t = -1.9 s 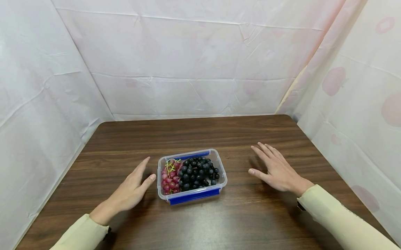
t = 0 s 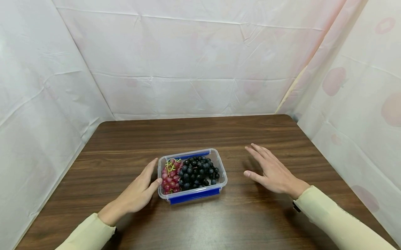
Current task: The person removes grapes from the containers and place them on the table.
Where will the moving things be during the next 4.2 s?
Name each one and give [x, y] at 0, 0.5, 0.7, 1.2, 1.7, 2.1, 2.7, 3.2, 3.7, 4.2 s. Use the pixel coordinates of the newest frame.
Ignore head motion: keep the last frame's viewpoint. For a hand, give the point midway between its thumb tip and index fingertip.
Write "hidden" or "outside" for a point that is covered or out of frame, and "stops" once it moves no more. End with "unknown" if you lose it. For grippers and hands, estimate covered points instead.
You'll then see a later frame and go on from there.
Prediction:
right hand: [246, 161] [245, 162] [244, 162] [242, 162] [239, 161] [235, 162] [231, 162] [228, 162] [225, 162] [219, 164]

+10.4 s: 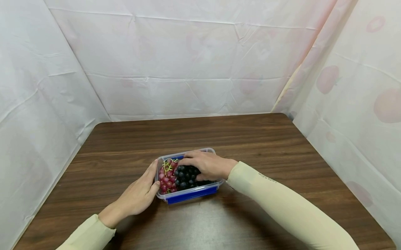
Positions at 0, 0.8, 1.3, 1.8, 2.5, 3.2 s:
bunch of large black grapes: [194, 172] [194, 171] [194, 169] [194, 164] [195, 155] hidden
right hand: [185, 174] [184, 171] [185, 169] [186, 164] [191, 153] unknown

